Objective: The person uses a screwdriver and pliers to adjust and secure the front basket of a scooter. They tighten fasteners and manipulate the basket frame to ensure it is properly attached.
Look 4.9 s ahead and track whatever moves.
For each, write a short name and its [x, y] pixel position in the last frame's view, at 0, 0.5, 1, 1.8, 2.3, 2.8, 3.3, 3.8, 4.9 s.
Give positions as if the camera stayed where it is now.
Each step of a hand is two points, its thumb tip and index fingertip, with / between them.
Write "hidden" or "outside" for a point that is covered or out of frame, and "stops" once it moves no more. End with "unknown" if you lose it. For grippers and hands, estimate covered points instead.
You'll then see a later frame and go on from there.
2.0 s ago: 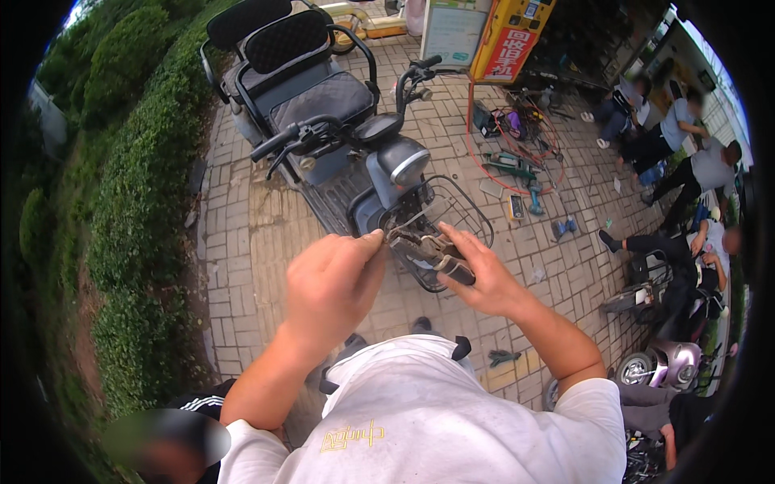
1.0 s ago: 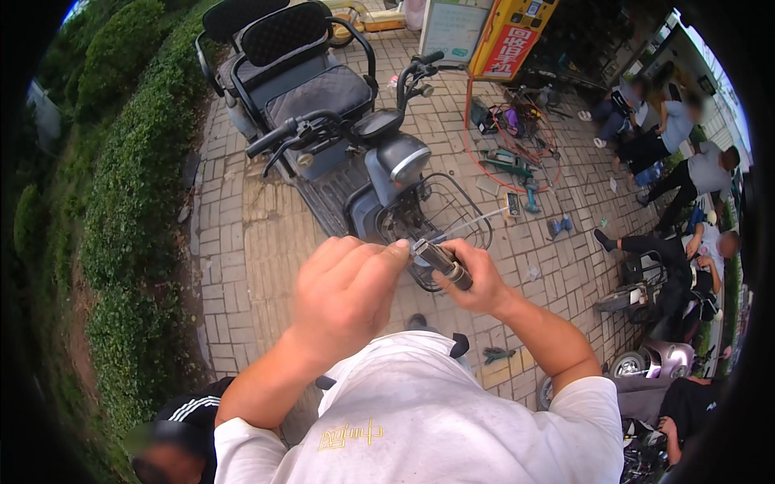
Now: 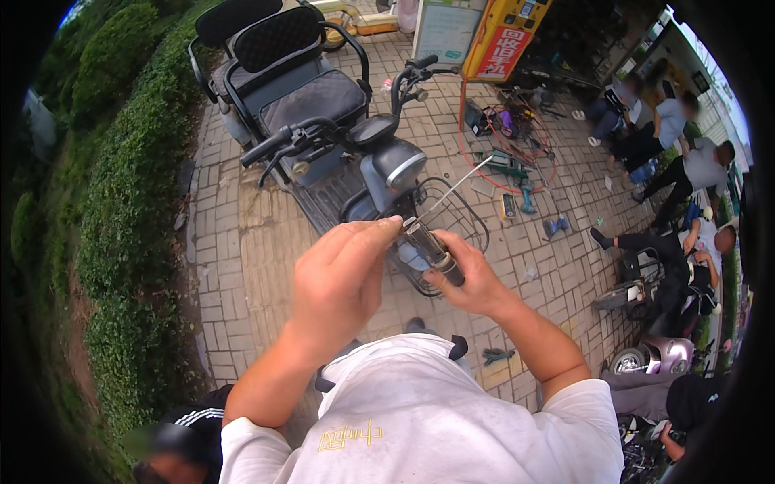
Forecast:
pliers with black and beige handles: [432, 250] [450, 229] [421, 231] [437, 276] [462, 288] [474, 296] [464, 278] [413, 297] [402, 302]
short piece of steel wire: [442, 198] [452, 249] [380, 216] [402, 259] [442, 293] [460, 280] [439, 267] [376, 272] [379, 264]
left hand: [383, 238]/[394, 224] [406, 246]/[410, 236] [366, 218]/[370, 214] [380, 232]/[384, 226] [437, 254]/[443, 248] [469, 293]/[461, 273] [436, 262]/[431, 251] [375, 282]/[379, 265] [376, 259]/[377, 255]
right hand: [425, 278]/[428, 233] [455, 226]/[463, 201] [440, 251]/[453, 212] [464, 320]/[446, 318] [490, 329]/[485, 323] [493, 321]/[495, 309] [484, 297]/[489, 287] [431, 324]/[436, 316] [416, 324]/[400, 333]

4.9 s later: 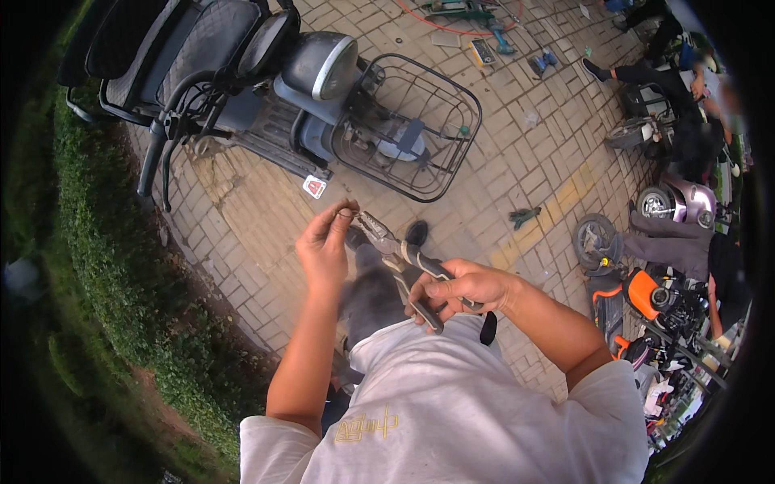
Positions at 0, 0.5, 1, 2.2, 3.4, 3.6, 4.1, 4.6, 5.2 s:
pliers with black and beige handles: [401, 260] [423, 274] [499, 175] [384, 208] [395, 181] [402, 160] [410, 163] [398, 155] [395, 155]
short piece of steel wire: [352, 214] [376, 227] [349, 256] [371, 139] [378, 142] [377, 142] [378, 139] stops
left hand: [345, 212]/[345, 201] [367, 226]/[370, 218] [332, 253]/[331, 247] [361, 150]/[363, 149] [375, 149]/[374, 147] [377, 146]/[376, 141] [385, 137]/[392, 141] [376, 140]/[380, 143] [376, 141]/[379, 145]
right hand: [428, 288]/[413, 299] [448, 299]/[449, 317] [490, 213]/[495, 225] [387, 227]/[395, 226] [398, 199]/[400, 198] [403, 184]/[409, 185] [406, 177]/[407, 174] [398, 176]/[391, 167] [393, 168]/[389, 167]

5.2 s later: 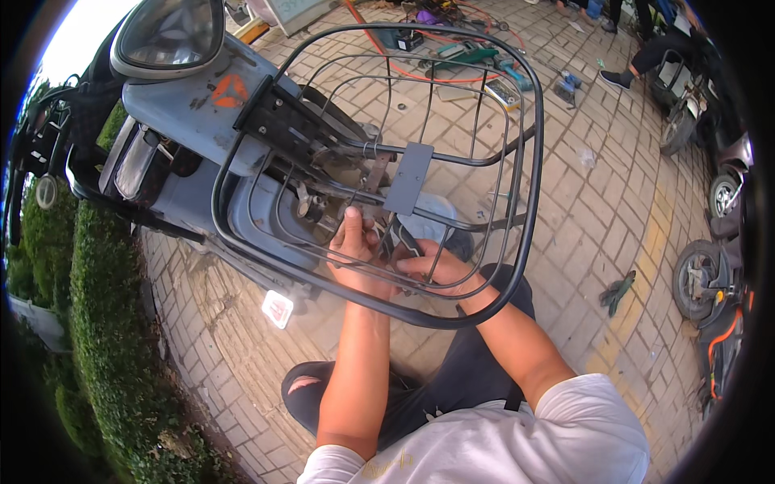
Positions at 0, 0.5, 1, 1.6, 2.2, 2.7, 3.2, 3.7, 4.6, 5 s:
pliers with black and beige handles: [401, 237] [407, 238] [396, 244] [425, 222] [429, 209] [441, 224] [431, 212] [427, 211] [427, 216] [423, 222]
left hand: [349, 208]/[360, 218] [360, 222]/[373, 235] [358, 209]/[368, 220] [359, 216]/[375, 226] [359, 217]/[373, 225] [353, 213]/[366, 227] [357, 213]/[363, 221] [358, 213]/[368, 225] [360, 217]/[370, 228] [358, 216]/[372, 231]
right hand: [400, 263]/[395, 263] [409, 249]/[407, 257] [405, 257]/[409, 275] [443, 247]/[441, 223] [446, 222]/[441, 205] [463, 248]/[465, 233] [457, 229]/[452, 213] [452, 228]/[449, 213] [455, 237]/[452, 216] [451, 242]/[451, 227]

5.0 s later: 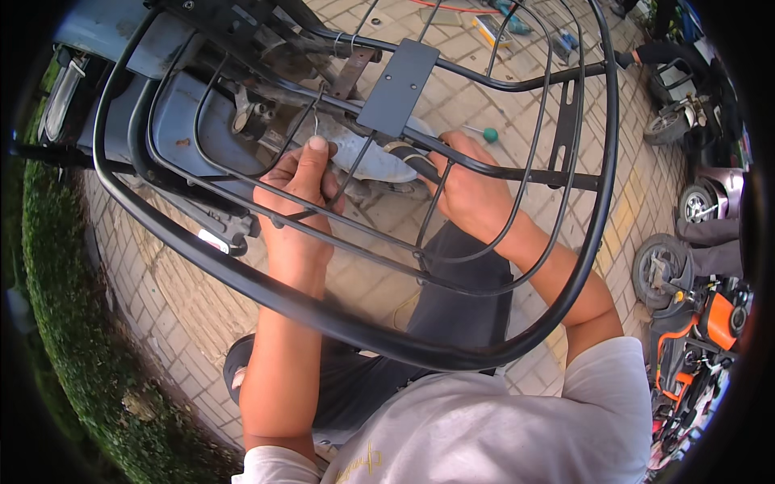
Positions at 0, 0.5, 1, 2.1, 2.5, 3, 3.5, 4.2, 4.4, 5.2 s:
pliers with black and beige handles: [398, 149] [391, 155] [388, 157] [382, 181] [356, 190] [355, 190] [349, 182] [340, 180] [331, 168] [339, 171]
left hand: [315, 134]/[332, 155] [317, 137]/[330, 152] [315, 135]/[317, 142] [331, 119]/[336, 120] [350, 116]/[358, 117] [344, 126]/[355, 134] [345, 133]/[355, 136] [330, 156]/[346, 143] [364, 157]/[345, 155] [368, 154]/[357, 179]
right hand: [431, 178]/[434, 160] [422, 183]/[425, 143] [422, 186]/[415, 156] [404, 234]/[399, 214] [359, 253]/[351, 235] [356, 239]/[363, 228] [342, 231]/[345, 230] [329, 206]/[338, 192] [312, 203]/[331, 176] [328, 238]/[346, 210]

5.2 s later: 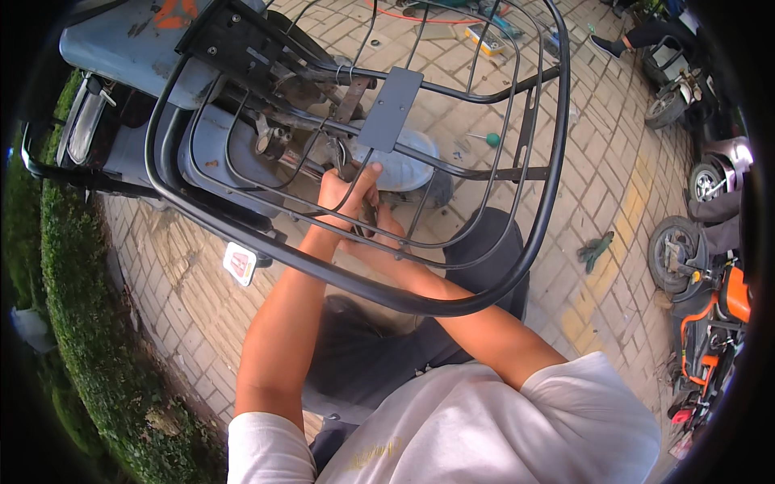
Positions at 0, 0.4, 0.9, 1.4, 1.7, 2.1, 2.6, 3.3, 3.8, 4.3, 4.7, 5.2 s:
left hand: [379, 164]/[371, 187] [381, 174]/[372, 189] [395, 157]/[392, 173] [391, 162]/[389, 187] [384, 173]/[375, 200] [374, 176]/[365, 204] [363, 173]/[360, 202] [390, 164]/[386, 179] [378, 181]/[373, 200] [373, 180]/[369, 205] [380, 180]/[381, 202] [373, 179]/[379, 200]
right hand: [349, 243]/[364, 218] [365, 226]/[360, 237] [371, 212]/[383, 205] [397, 236]/[383, 227] [379, 227]/[356, 257] [368, 232]/[369, 277] [362, 234]/[336, 255] [363, 219]/[370, 204] [376, 233]/[352, 250] [364, 236]/[372, 267] [383, 231]/[366, 226] [365, 231]/[359, 251]

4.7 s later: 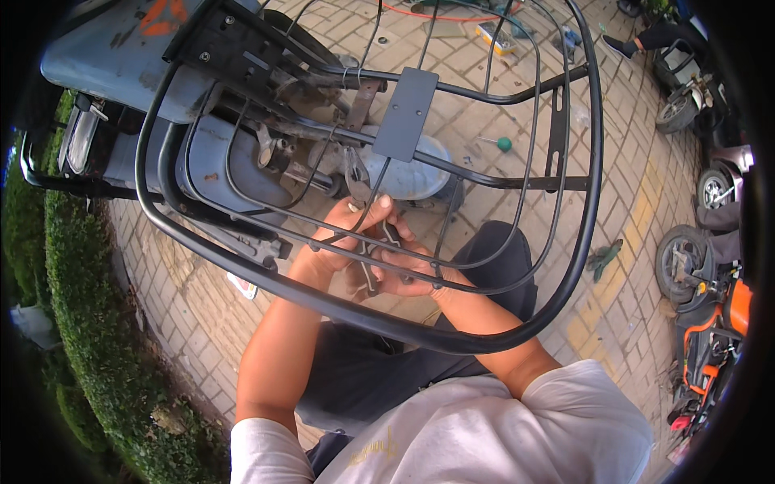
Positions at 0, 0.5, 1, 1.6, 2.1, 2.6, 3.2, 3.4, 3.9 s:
pliers with black and beige handles: [362, 208] [359, 208] [385, 189] [396, 180] [397, 177] [400, 169] [402, 193] [397, 192] [391, 190]
left hand: [387, 198]/[387, 219] [379, 198]/[385, 217] [389, 189]/[390, 190] [423, 177]/[422, 172] [414, 157]/[419, 167] [415, 146]/[423, 155] [409, 170]/[416, 188] [402, 176]/[415, 184] [409, 174]/[409, 184]
right hand: [390, 251]/[372, 246] [371, 250]/[365, 270] [388, 213]/[393, 218] [417, 217]/[421, 207] [426, 223]/[431, 207] [435, 210]/[434, 194] [446, 221]/[432, 229] [421, 223]/[421, 226] [410, 239]/[406, 229]

